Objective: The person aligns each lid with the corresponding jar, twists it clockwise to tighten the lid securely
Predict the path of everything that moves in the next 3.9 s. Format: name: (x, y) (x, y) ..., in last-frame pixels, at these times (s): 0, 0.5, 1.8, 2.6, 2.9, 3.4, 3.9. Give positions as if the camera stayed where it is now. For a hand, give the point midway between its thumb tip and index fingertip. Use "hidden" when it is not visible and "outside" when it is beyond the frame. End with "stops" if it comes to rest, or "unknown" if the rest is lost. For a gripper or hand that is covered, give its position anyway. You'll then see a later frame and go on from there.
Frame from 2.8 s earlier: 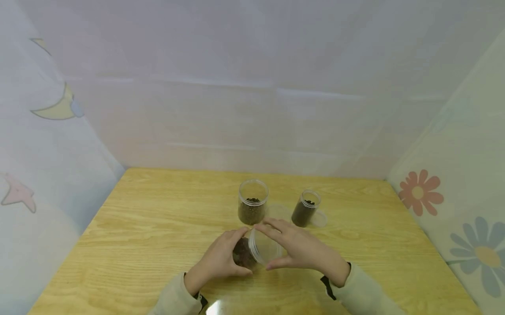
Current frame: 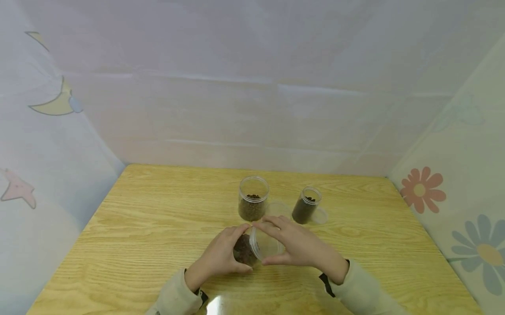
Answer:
right hand: (262, 245) (267, 253) (268, 253) (265, 248) (265, 252) stops

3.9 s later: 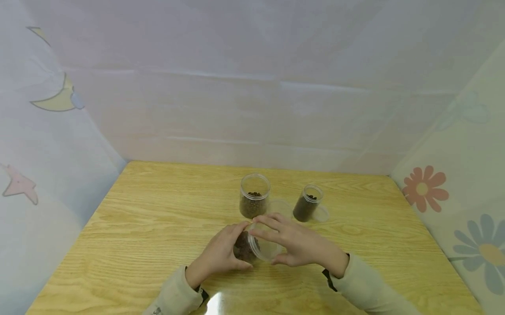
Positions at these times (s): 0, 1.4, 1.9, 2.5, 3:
wide clear jar of coffee beans: (252, 243) (220, 218) (211, 200) (205, 190) (206, 192)
large translucent lid: (266, 241) (221, 207) (210, 190) (203, 181) (205, 182)
left hand: (256, 246) (225, 217) (214, 202) (208, 191) (209, 194)
right hand: (266, 251) (283, 240) (286, 240) (290, 243) (291, 243)

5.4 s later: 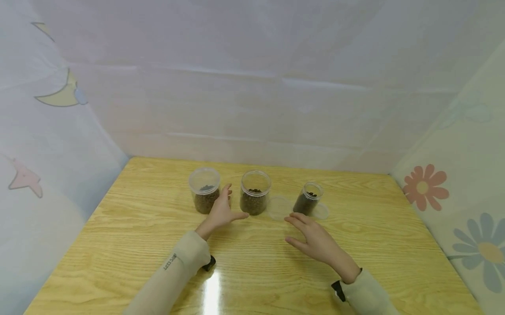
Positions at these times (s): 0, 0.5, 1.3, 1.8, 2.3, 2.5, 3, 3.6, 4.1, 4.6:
wide clear jar of coffee beans: (255, 192) (255, 193) (255, 193) (255, 193) (255, 193) (256, 193) (255, 193) (252, 199) (254, 212) (254, 228)
large translucent lid: (280, 207) (280, 207) (280, 207) (280, 207) (279, 207) (279, 208) (280, 208) (277, 217) (284, 225) (288, 235)
left hand: (245, 198) (256, 192) (260, 193) (260, 193) (260, 193) (260, 194) (260, 194) (258, 200) (260, 214) (260, 229)
right hand: (291, 229) (290, 228) (285, 217) (277, 210) (274, 208) (273, 208) (273, 210) (275, 217) (281, 223) (284, 232)

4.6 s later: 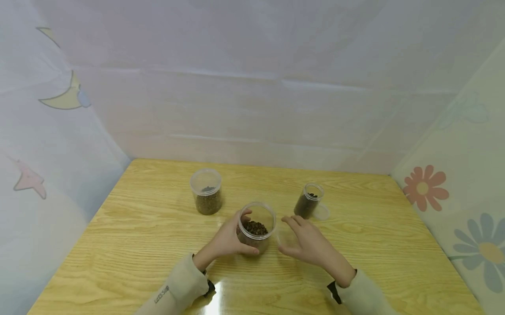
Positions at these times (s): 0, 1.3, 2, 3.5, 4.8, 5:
wide clear jar of coffee beans: (256, 228) (258, 237) (263, 235) (263, 235) (262, 238) (262, 240)
large translucent lid: (290, 235) (298, 240) (298, 232) (278, 231) (276, 236) (276, 238)
left hand: (261, 230) (259, 240) (262, 239) stops
right hand: (285, 233) (293, 237) (292, 231) (272, 230) (275, 238) (277, 241)

